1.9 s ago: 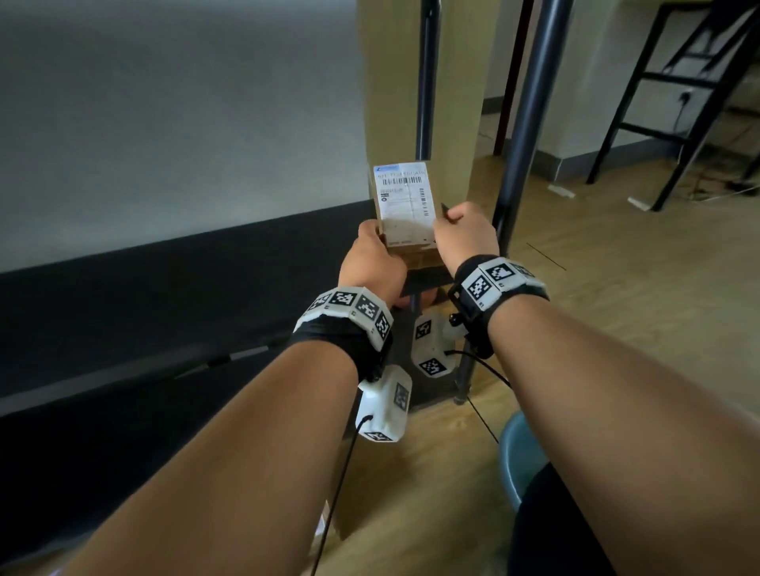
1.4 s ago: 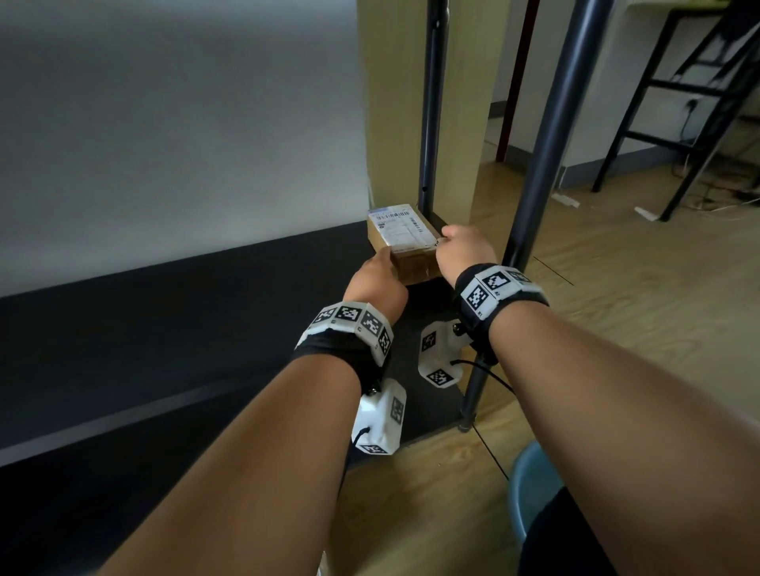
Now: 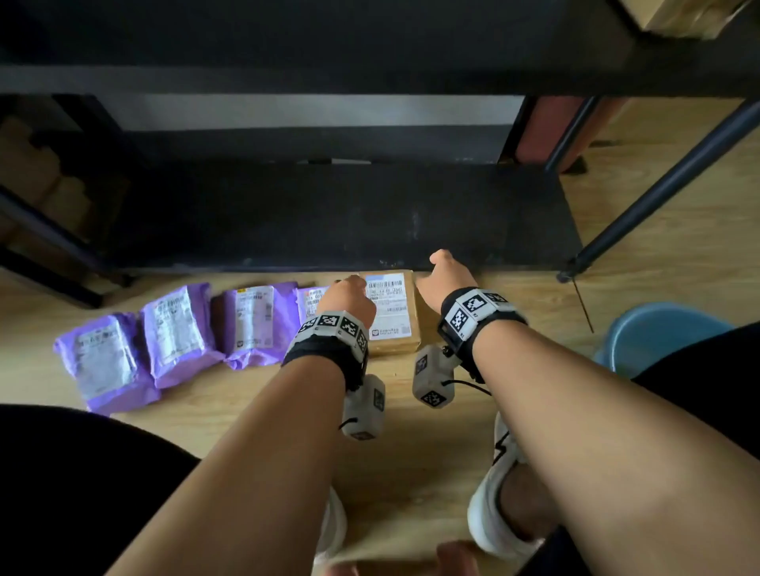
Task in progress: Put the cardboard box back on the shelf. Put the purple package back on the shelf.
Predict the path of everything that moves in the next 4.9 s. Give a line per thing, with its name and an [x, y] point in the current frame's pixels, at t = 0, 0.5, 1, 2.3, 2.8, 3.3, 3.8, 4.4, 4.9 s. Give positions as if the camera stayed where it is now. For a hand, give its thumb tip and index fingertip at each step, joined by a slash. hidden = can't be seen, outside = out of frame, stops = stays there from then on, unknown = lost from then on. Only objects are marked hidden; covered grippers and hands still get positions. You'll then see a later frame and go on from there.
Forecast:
larger cardboard box: [388, 310] [386, 307] [402, 295] outside outside outside stops
boxy purple package: [311, 302] [311, 302] [311, 302] [311, 302] [311, 302] [311, 302] [311, 302] [311, 302] [322, 316]
left hand: [352, 299]/[362, 283] [367, 321]/[365, 324] [375, 315]/[376, 311] outside outside outside [304, 185]/[306, 167] [293, 315]/[291, 308] [312, 336]/[309, 339]
right hand: [426, 274]/[434, 258] [405, 320]/[409, 329] [417, 312]/[425, 308] outside outside outside [417, 147]/[401, 133] [355, 302]/[357, 291] [345, 332]/[343, 335]

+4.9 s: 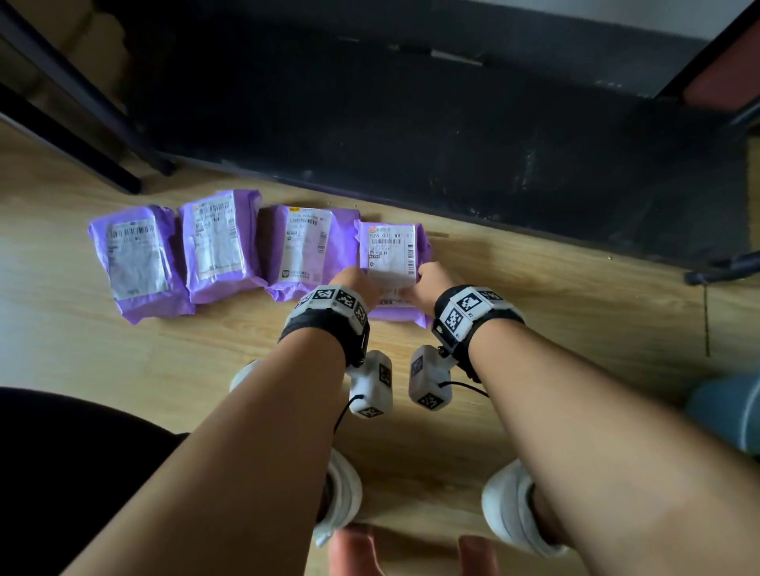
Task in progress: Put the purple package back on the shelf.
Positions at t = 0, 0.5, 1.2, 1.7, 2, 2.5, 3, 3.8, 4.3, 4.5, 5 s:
boxy purple package: [393, 268] [423, 212] outside outside outside outside stops
wide purple package with yellow-marked label: [310, 249] [310, 249] [310, 249] [310, 249] [310, 249] [310, 249] [310, 249] [314, 249] [317, 251] [311, 244] [236, 163]
left hand: [373, 286]/[366, 286] [372, 225]/[377, 239] outside outside outside outside [250, 183]/[252, 145] [289, 271]/[282, 260] [293, 275]/[283, 257] [279, 263]/[275, 255] [178, 230]/[194, 214]
right hand: [411, 289]/[408, 293] [445, 248]/[463, 220] outside outside outside unknown

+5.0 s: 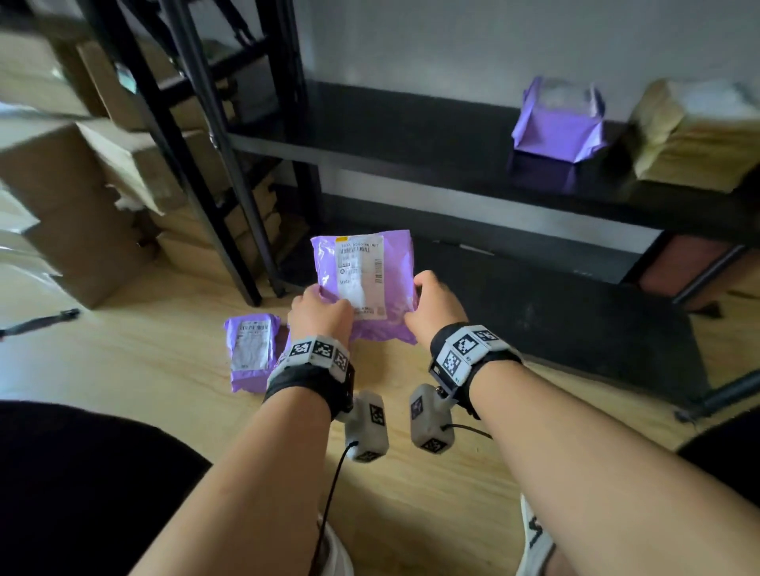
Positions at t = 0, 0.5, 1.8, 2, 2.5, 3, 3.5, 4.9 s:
wide purple package with yellow-marked label: [366, 281] [401, 142] [456, 118] [462, 118] stops
purple package with white label: [313, 324] [313, 324] [313, 324] [313, 324] [313, 324] [313, 324] [314, 327] [311, 93]
left hand: [338, 305]/[342, 301] [360, 146]/[357, 145] [387, 113]/[379, 94] [331, 165]/[324, 143] [275, 263]/[276, 250] [288, 335]/[288, 329] [297, 347]/[294, 352] [283, 111]/[287, 107]
right hand: [411, 311]/[412, 291] [459, 172]/[465, 135] [475, 122]/[468, 103] [434, 143]/[420, 135] [366, 240]/[351, 237] [343, 327]/[337, 319] [333, 356]/[332, 363] [345, 125]/[347, 110]

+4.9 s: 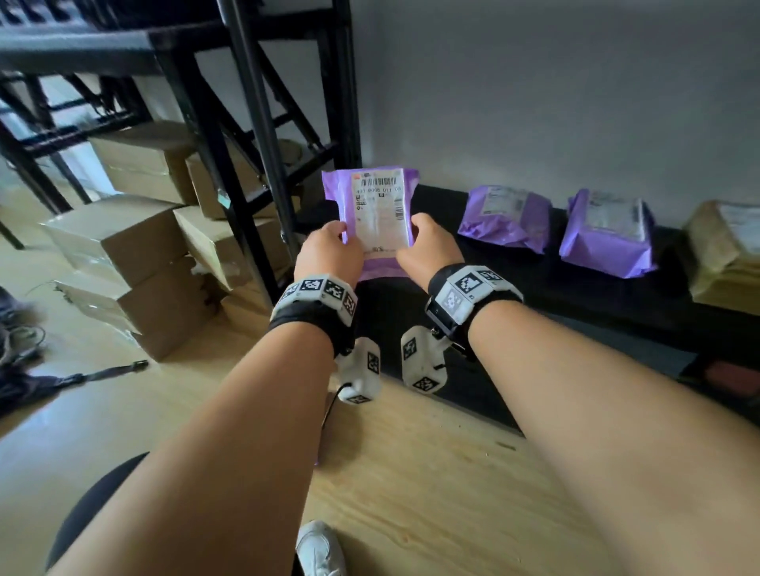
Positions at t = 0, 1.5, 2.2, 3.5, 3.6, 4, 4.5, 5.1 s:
purple package with white label: [374, 219] [445, 197] stops
purple package with white label: [300, 384] [300, 384] [300, 384] [314, 377] [314, 370] [327, 287] [357, 195] [373, 168]
left hand: [350, 239]/[353, 229] [317, 251]/[319, 233] [267, 410]/[265, 395] [309, 400]/[317, 397] [312, 396]/[317, 395] [320, 320]/[315, 307] [339, 219]/[343, 202] [351, 200]/[353, 177]
right hand: [401, 246]/[403, 231] [391, 224]/[383, 212] [329, 392]/[324, 383] [347, 393]/[346, 382] [350, 388]/[349, 375] [366, 319]/[367, 299] [391, 223]/[382, 222] [394, 186]/[392, 183]

